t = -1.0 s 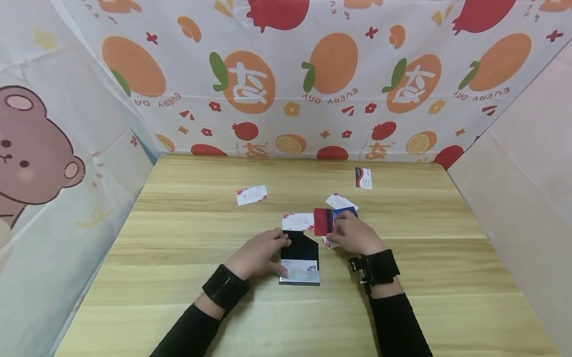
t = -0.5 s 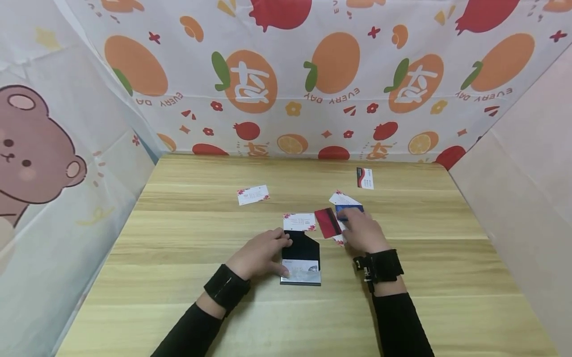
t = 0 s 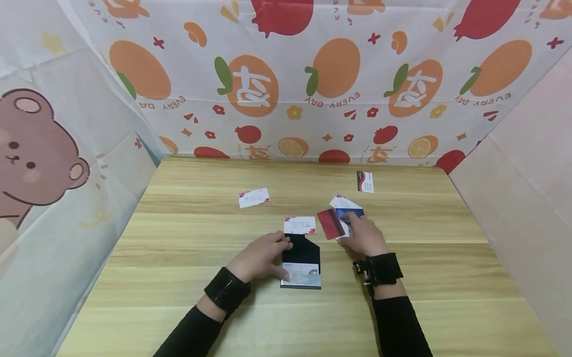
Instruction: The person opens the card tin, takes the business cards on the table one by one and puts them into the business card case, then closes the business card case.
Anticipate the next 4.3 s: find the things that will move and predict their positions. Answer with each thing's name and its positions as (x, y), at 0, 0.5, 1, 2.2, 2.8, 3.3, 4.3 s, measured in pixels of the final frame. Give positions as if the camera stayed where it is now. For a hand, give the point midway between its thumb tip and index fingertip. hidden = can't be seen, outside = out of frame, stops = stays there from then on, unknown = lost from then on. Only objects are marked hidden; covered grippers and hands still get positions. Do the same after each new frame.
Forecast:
white floral business card: (344, 230) (343, 214) (332, 208) (312, 234) (297, 258) (298, 263) (296, 269)
right hand: (326, 228) (333, 215) (321, 213) (296, 226) (278, 255) (282, 258) (283, 269)

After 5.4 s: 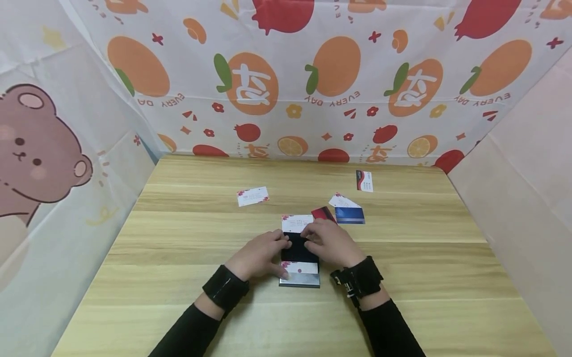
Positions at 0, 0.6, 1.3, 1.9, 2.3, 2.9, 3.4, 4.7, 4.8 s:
red VIP card: (324, 215) (326, 224) (331, 228) (328, 227) (328, 228) (330, 225) (323, 232) (331, 223) (331, 226)
right hand: (288, 243) (302, 232) (316, 230) (317, 229) (317, 228) (319, 232) (308, 240) (309, 221) (309, 220)

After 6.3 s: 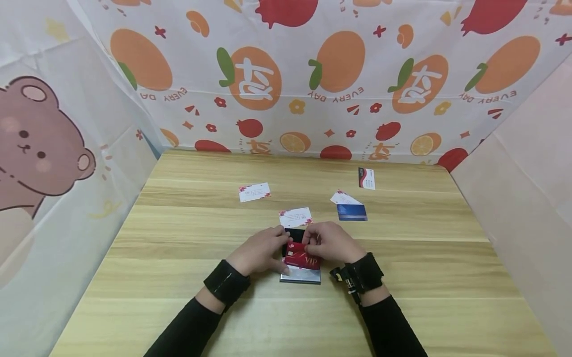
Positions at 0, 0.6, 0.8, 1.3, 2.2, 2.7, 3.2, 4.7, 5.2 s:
white floral business card: (295, 217) (295, 217) (295, 217) (295, 217) (295, 217) (304, 215) (323, 231) stops
right hand: (290, 248) (284, 261) (284, 262) (284, 263) (287, 241) (292, 228) (312, 237) (306, 238) (312, 236)

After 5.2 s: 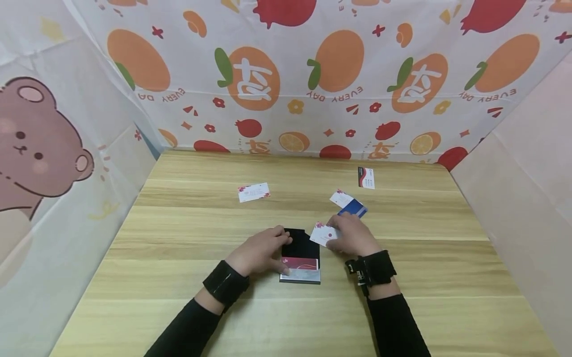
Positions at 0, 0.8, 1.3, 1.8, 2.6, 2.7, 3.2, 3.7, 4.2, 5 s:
white floral business card: (324, 235) (307, 240) (300, 254) (299, 260) (295, 264) (295, 264) (301, 264) stops
white floral business card: (254, 192) (254, 192) (254, 192) (254, 192) (254, 192) (254, 192) (254, 192) (253, 191) (281, 200) (326, 224)
right hand: (311, 236) (297, 234) (288, 246) (287, 254) (284, 263) (284, 263) (284, 243) (253, 206) (276, 214) (315, 228)

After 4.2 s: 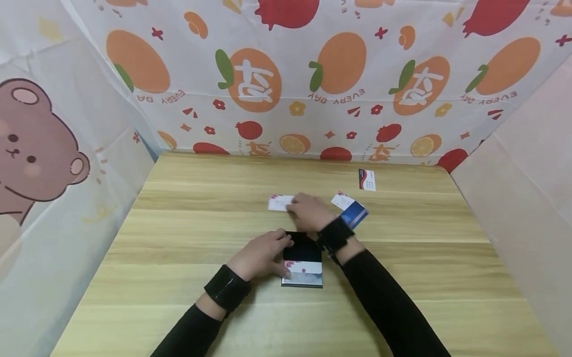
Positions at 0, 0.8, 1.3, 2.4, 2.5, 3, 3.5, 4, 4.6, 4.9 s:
white floral business card: (282, 203) (328, 227) (331, 223) (324, 230) (326, 229) (328, 219) (329, 232) (326, 229) (307, 256) (303, 260)
right hand: (277, 217) (317, 231) (321, 225) (314, 232) (314, 233) (309, 215) (312, 218) (309, 220) (294, 246) (291, 252)

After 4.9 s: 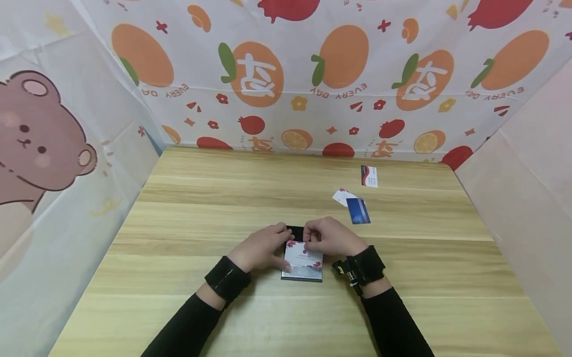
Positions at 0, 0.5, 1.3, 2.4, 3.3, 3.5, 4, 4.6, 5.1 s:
blue card: (358, 211) (358, 211) (358, 211) (357, 203) (332, 218) (331, 218) (328, 219) (330, 222) (332, 226)
right hand: (291, 246) (287, 249) (288, 260) (317, 216) (319, 218) (317, 217) (311, 225) (315, 219) (314, 223)

